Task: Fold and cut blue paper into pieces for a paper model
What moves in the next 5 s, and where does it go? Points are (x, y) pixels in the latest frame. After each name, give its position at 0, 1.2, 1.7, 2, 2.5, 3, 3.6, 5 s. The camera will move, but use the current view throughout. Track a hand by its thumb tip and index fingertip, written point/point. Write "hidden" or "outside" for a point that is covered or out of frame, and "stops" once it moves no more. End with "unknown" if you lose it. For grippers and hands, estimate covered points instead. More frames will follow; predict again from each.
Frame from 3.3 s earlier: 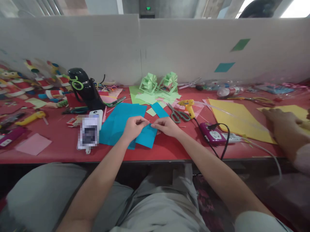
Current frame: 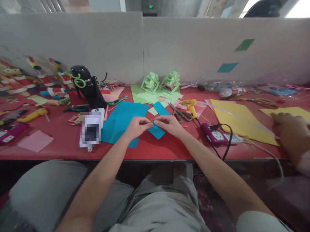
folded blue paper strip: (156, 130) (157, 126) (158, 124) (157, 123) (155, 122) (152, 119) (150, 119) (156, 125)
left hand: (156, 124)/(152, 127) (153, 120)/(151, 124) (157, 122)/(152, 128) (157, 125)/(154, 129) (158, 126)/(151, 129) (152, 118)/(147, 126) (155, 118)/(156, 120) (152, 125)/(154, 121)
right hand: (155, 123)/(153, 123) (158, 119)/(158, 120) (160, 117)/(159, 117) (161, 116)/(160, 116) (160, 116)/(160, 115) (157, 119)/(156, 119) (155, 122)/(155, 121) (158, 117)/(161, 113)

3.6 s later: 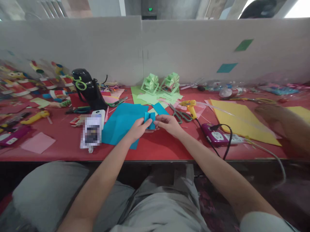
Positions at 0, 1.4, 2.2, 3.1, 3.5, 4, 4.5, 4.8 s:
folded blue paper strip: (150, 120) (156, 126) (154, 127) (154, 129) (152, 124) (160, 127) (159, 130) (157, 125)
left hand: (154, 119)/(156, 121) (152, 126)/(153, 121) (150, 124)/(153, 120) (151, 120)/(150, 119) (147, 116)/(145, 114) (149, 117)/(152, 118) (153, 120)/(154, 121) (152, 119)/(154, 117)
right hand: (154, 123)/(154, 122) (158, 118)/(161, 114) (157, 118)/(161, 118) (152, 127)/(155, 129) (157, 118)/(160, 116) (160, 119)/(157, 118) (155, 122)/(153, 119) (155, 119)/(159, 119)

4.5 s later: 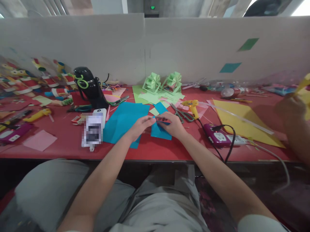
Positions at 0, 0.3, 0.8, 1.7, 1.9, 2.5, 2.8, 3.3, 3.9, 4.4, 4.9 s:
folded blue paper strip: (161, 130) (159, 124) (158, 120) (156, 119) (152, 116) (156, 119) (156, 120) (157, 120) stops
left hand: (155, 119)/(156, 120) (154, 119)/(156, 116) (152, 120)/(154, 117) (151, 123)/(150, 112) (146, 121)/(146, 110) (152, 122)/(154, 112) (153, 120)/(153, 116) (153, 121)/(152, 118) (152, 119)/(152, 118) (153, 120)/(152, 119) (154, 121)/(153, 120)
right hand: (156, 122)/(155, 119) (157, 119)/(160, 119) (157, 119)/(159, 118) (155, 121)/(155, 117) (160, 117)/(162, 115) (157, 120)/(158, 119) (159, 119)/(160, 120) (160, 118)/(160, 118) (159, 117)/(159, 116) (157, 121)/(155, 120) (156, 121)/(153, 121)

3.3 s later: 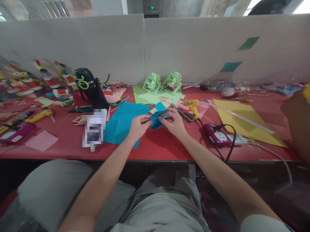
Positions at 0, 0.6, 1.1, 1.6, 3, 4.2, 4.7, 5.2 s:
left hand: (154, 121)/(153, 118) (152, 119)/(152, 118) (154, 120)/(152, 119) (155, 121)/(153, 120) (150, 115)/(150, 116) (154, 120)/(152, 119) stops
right hand: (160, 118)/(160, 118) (160, 117)/(159, 116) (158, 121)/(156, 120) (157, 121)/(154, 122) (157, 119)/(159, 120) (159, 119)/(159, 116) (159, 118)/(158, 115) (159, 119)/(160, 123)

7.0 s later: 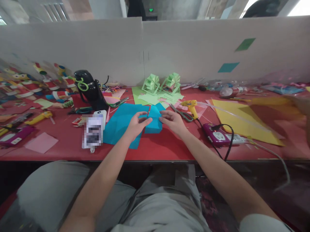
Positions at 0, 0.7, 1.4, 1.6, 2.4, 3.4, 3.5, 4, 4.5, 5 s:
left hand: (152, 118)/(148, 114) (150, 118)/(149, 120) (153, 120)/(153, 116) (155, 121)/(157, 115) (156, 123)/(158, 118) (156, 122)/(159, 119) (156, 122)/(158, 119) (154, 120)/(155, 117) (155, 120)/(153, 118) (156, 121)/(153, 120)
right hand: (159, 118)/(159, 114) (158, 121)/(154, 117) (159, 120)/(156, 118) (157, 123)/(156, 122) (160, 119)/(161, 122) (159, 118)/(160, 120) (160, 118)/(160, 120) (162, 117)/(158, 112) (161, 116)/(159, 117) (156, 121)/(158, 118)

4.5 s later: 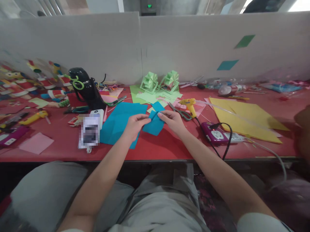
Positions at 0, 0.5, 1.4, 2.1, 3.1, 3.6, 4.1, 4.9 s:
left hand: (152, 119)/(151, 117) (153, 121)/(150, 119) (153, 119)/(151, 120) (156, 124)/(153, 121) (156, 123)/(153, 120) (151, 120)/(153, 117) stops
right hand: (159, 115)/(157, 116) (154, 120)/(156, 117) (155, 119)/(155, 117) stops

